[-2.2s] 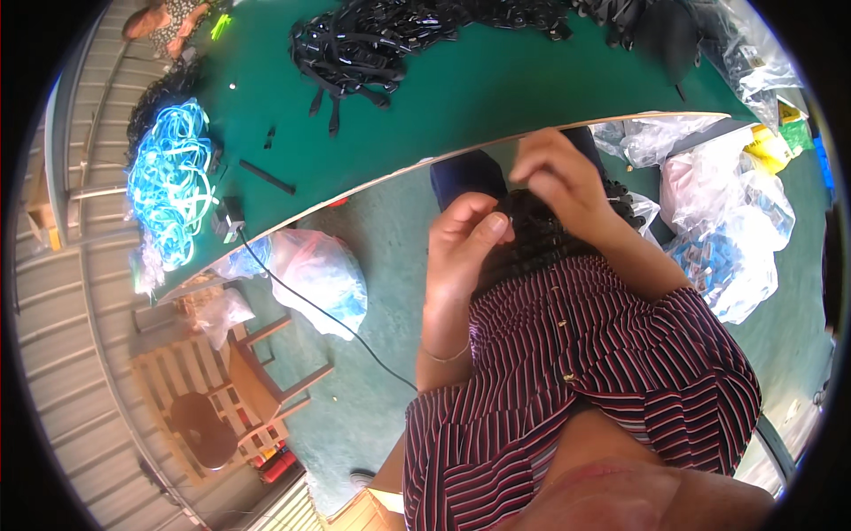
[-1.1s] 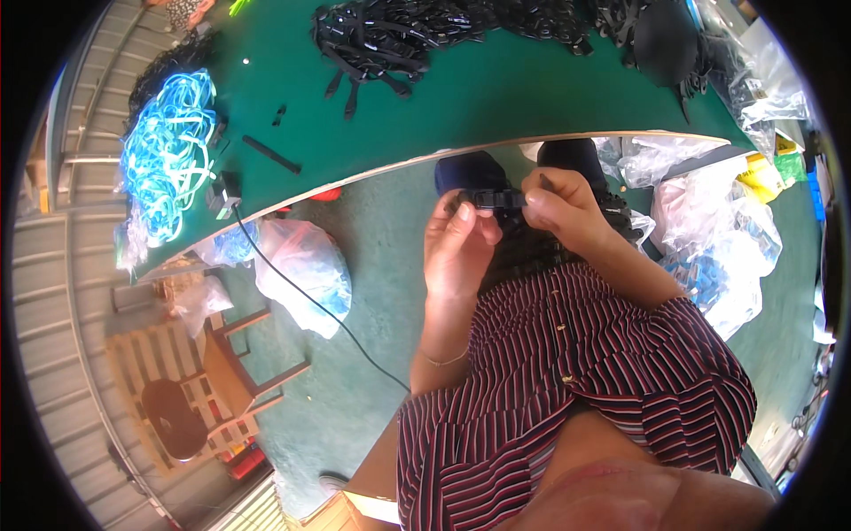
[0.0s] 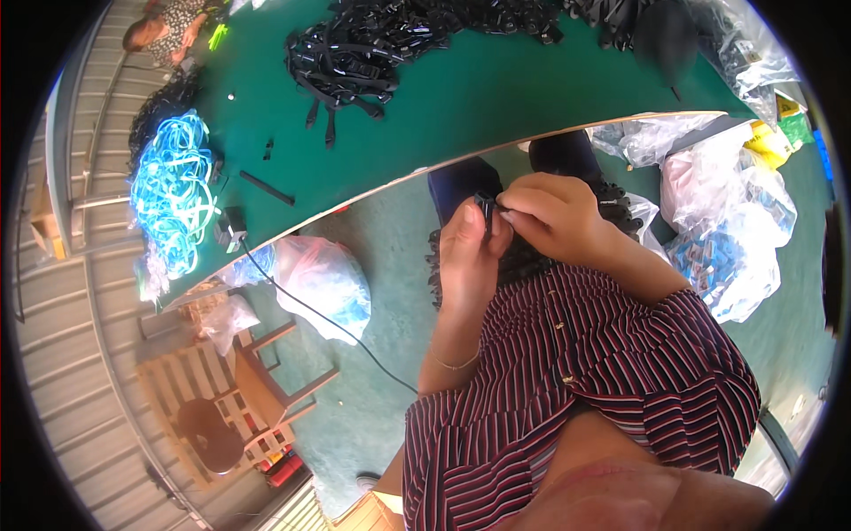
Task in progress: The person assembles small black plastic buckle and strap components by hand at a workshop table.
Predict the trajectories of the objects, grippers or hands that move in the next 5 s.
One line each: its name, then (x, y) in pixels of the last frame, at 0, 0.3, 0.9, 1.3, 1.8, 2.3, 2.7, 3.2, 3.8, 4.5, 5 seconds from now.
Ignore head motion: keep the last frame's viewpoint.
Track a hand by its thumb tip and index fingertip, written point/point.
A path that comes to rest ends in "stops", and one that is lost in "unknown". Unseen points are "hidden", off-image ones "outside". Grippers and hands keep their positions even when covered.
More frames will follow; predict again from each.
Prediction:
black strap with buckle: (489, 208) (489, 218) (481, 219) (491, 225) (496, 221) (494, 229) (487, 235) (494, 234) (516, 247) (494, 231) (510, 216)
left hand: (461, 207)/(492, 230) (462, 216)/(495, 234) (488, 227)/(483, 225) (477, 231)/(484, 219) (475, 224)/(481, 218) (472, 240)/(479, 241) (463, 246)/(469, 241) (493, 238)/(481, 225) (492, 243)/(506, 246) (470, 240)/(490, 238) (487, 246)/(495, 229)
right hand: (512, 210)/(509, 198) (511, 212)/(507, 201) (500, 209)/(501, 209) (514, 221)/(505, 225) (503, 235)/(496, 217) (502, 238)/(490, 221) (495, 251)/(481, 227) (501, 234)/(512, 235) (537, 238)/(553, 250) (508, 234)/(494, 215) (535, 219)/(523, 197)

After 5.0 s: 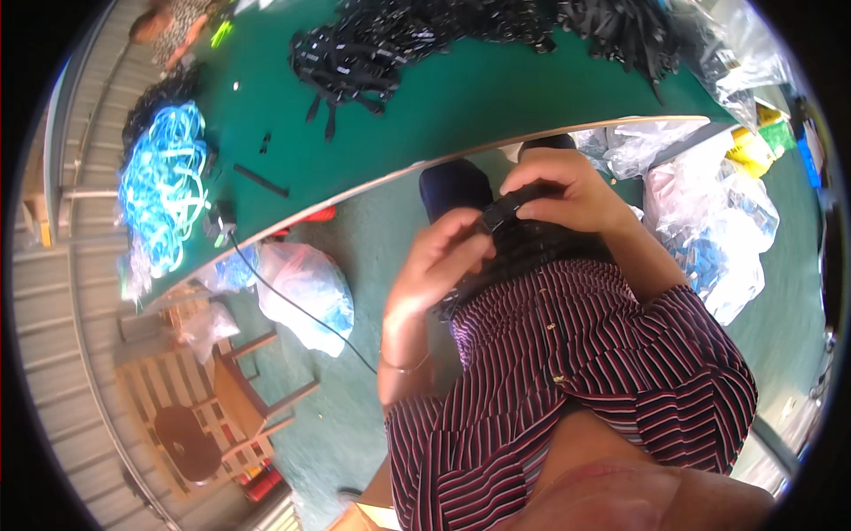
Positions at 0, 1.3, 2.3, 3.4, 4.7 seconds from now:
black strap: hidden (322, 110) (337, 122) (501, 171) (524, 95)
black strap: hidden (632, 67) (616, 72) (476, 131) (543, 74)
left hand: (479, 240)/(487, 224) (352, 112)/(339, 107) (330, 89)/(329, 89) (503, 210)/(507, 190) (442, 39)/(434, 31)
right hand: (526, 213)/(514, 192) (622, 82)/(621, 69) (615, 85)/(615, 72) (456, 98)/(438, 112) (527, 72)/(507, 77)

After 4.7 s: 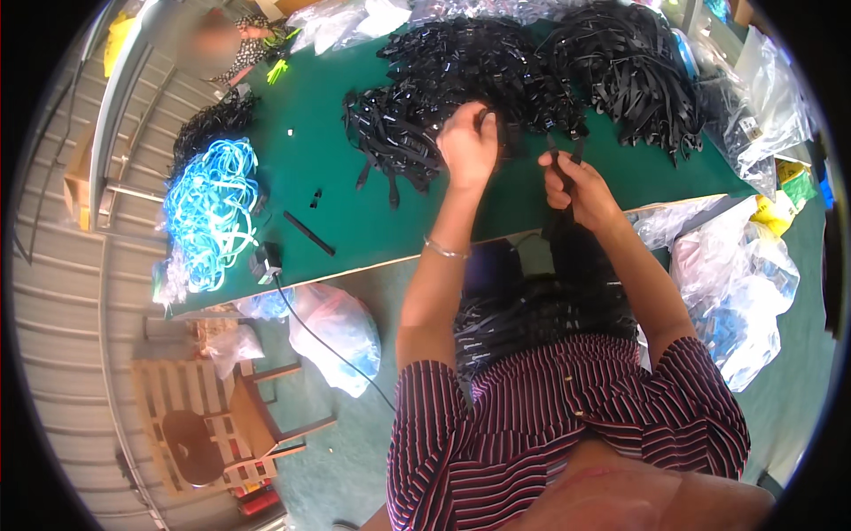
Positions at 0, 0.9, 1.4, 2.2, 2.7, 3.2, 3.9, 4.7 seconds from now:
black strap: (558, 179) (541, 257) (537, 270) (537, 280) (528, 278) (534, 283) (519, 289) (533, 298)
black strap: (576, 159) (564, 259) (564, 275) (576, 266) (554, 274) (562, 281) (541, 288) (549, 276)
black plastic buckle piece: (487, 122) (510, 256) (506, 269) (525, 286) (514, 285) (521, 289) (505, 297) (524, 294)
left hand: (489, 119)/(482, 111) (495, 257)/(514, 257) (489, 270)/(511, 273) (513, 279)/(516, 280) (502, 283)/(510, 274) (511, 290)/(513, 292) (491, 301)/(495, 300) (524, 301)/(516, 294)
right hand: (562, 157)/(545, 161) (537, 266)/(531, 248) (533, 279)/(528, 264) (540, 283)/(540, 278) (525, 293)/(523, 278) (527, 295)/(523, 282) (513, 306)/(506, 285) (531, 288)/(540, 297)

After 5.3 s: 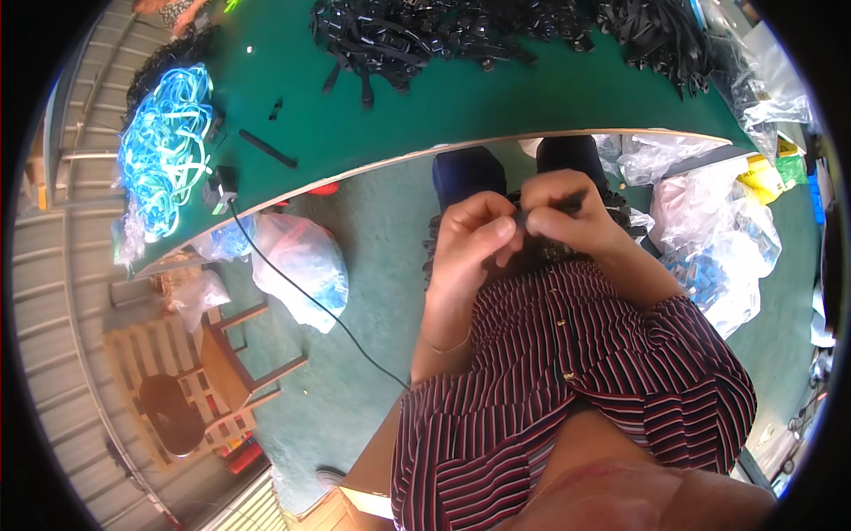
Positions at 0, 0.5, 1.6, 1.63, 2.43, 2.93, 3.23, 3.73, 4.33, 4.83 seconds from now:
black strap: (527, 220) (525, 202) (521, 193) (520, 195) hidden hidden hidden hidden hidden hidden
black strap: (569, 202) (554, 215) (554, 196) (553, 199) (510, 200) (532, 195) (527, 194) (522, 199) (517, 199) (515, 202)
black plastic buckle piece: (517, 219) (506, 212) (492, 197) (490, 198) (469, 188) (486, 195) (488, 194) (477, 198) (474, 195) (477, 203)
left hand: (504, 224)/(512, 228) (495, 213)/(507, 225) (460, 193)/(466, 184) (454, 193)/(463, 184) (468, 193)/(484, 202) (461, 194)/(496, 223) (466, 189)/(497, 211) (456, 195)/(485, 201) (454, 192)/(486, 194) (454, 199)/(490, 202)
right hand: (536, 227)/(538, 227) (515, 220)/(511, 195) (518, 208)/(513, 181) (515, 211)/(510, 186) (519, 209)/(508, 193) (524, 200)/(522, 182) (522, 201)/(525, 182) (513, 202)/(515, 186) stops

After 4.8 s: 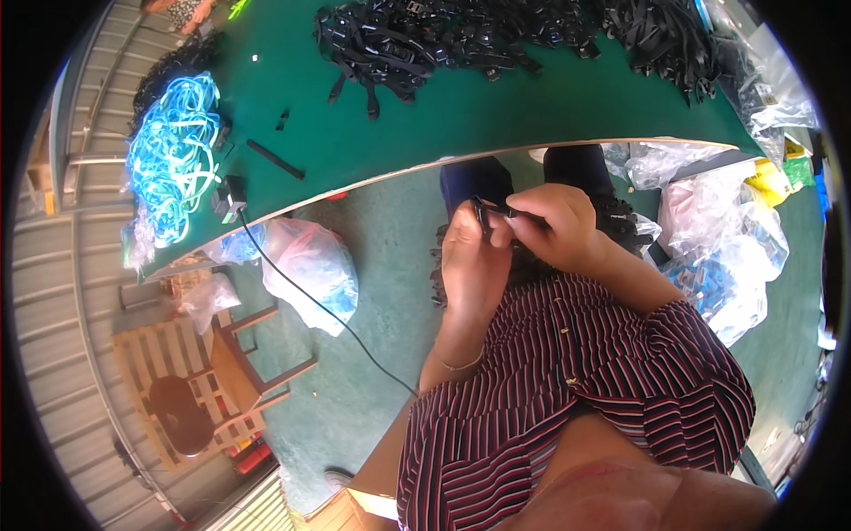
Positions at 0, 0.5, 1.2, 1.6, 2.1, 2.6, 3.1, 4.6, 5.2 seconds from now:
black strap: (519, 215) (510, 206) (532, 204) (525, 220) (526, 241) (528, 215) (533, 216) (540, 220) (529, 215)
black plastic buckle piece: (481, 216) (495, 216) (512, 211) (511, 228) (512, 243) (522, 217) (527, 217) (516, 232) (507, 233)
left hand: (458, 213)/(494, 215) (502, 216)/(498, 213) (500, 212)/(506, 200) (497, 231)/(504, 228) (507, 246)/(500, 230) (528, 233)/(509, 206) (518, 226)/(519, 231) (504, 220)/(520, 226) (494, 237)/(505, 227)
right hand: (516, 216)/(515, 203) (516, 209)/(518, 205) (520, 222)/(516, 207) (520, 237)/(516, 217) (514, 258)/(508, 236) (536, 214)/(543, 214) (534, 209)/(545, 219) (528, 243)/(521, 216) (525, 239)/(512, 214)

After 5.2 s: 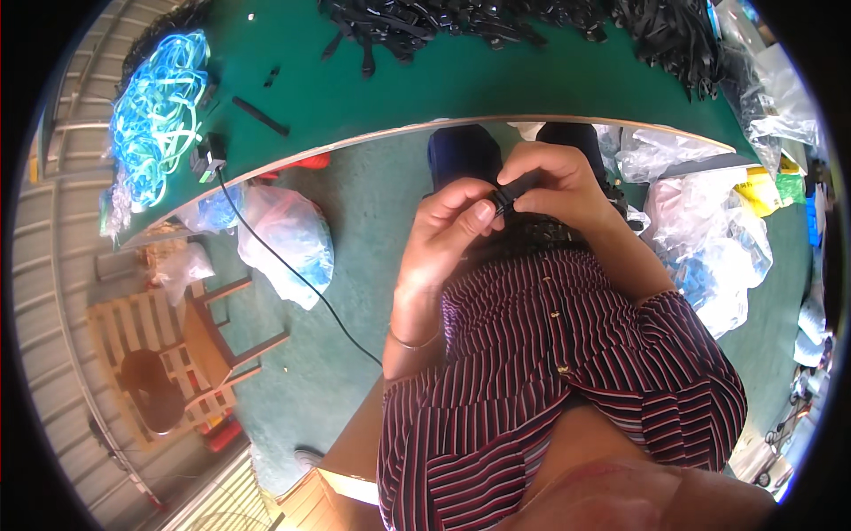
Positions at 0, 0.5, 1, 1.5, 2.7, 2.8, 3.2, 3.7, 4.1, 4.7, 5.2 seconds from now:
black strap: (527, 182) (566, 229) hidden hidden hidden hidden hidden hidden hidden hidden hidden
black plastic buckle piece: (501, 199) (521, 233) hidden hidden hidden hidden hidden hidden hidden hidden hidden
black strap: hidden hidden hidden (371, 52) (508, 91) (534, 84) (570, 101) (553, 115) (539, 131) (525, 178) (525, 182)
black strap: hidden hidden (665, 51) (691, 73) (523, 125) (556, 107) (594, 113) (577, 128) (567, 133) (569, 153) (577, 158)
black plastic buckle piece: hidden hidden hidden hidden hidden hidden (480, 28) (456, 75) (487, 112) (509, 171) (508, 177)
left hand: (487, 202)/(498, 194) (458, 266)/(461, 240) (431, 251)/(426, 232) (382, 66)/(377, 65) (504, 186)/(504, 161) (499, 152)/(498, 129) (491, 40)/(460, 14) (460, 90)/(444, 65) (480, 120)/(486, 110) (486, 160)/(512, 165) (483, 168)/(513, 170)
right hand: (521, 207)/(508, 179) (598, 227)/(592, 209) (667, 53)/(666, 45) (686, 72)/(688, 68) (512, 84)/(489, 84) (543, 84)/(520, 84) (575, 107)/(558, 112) (560, 115)/(550, 126) (543, 132)/(534, 141) (532, 175)/(527, 180) (538, 176)/(529, 183)

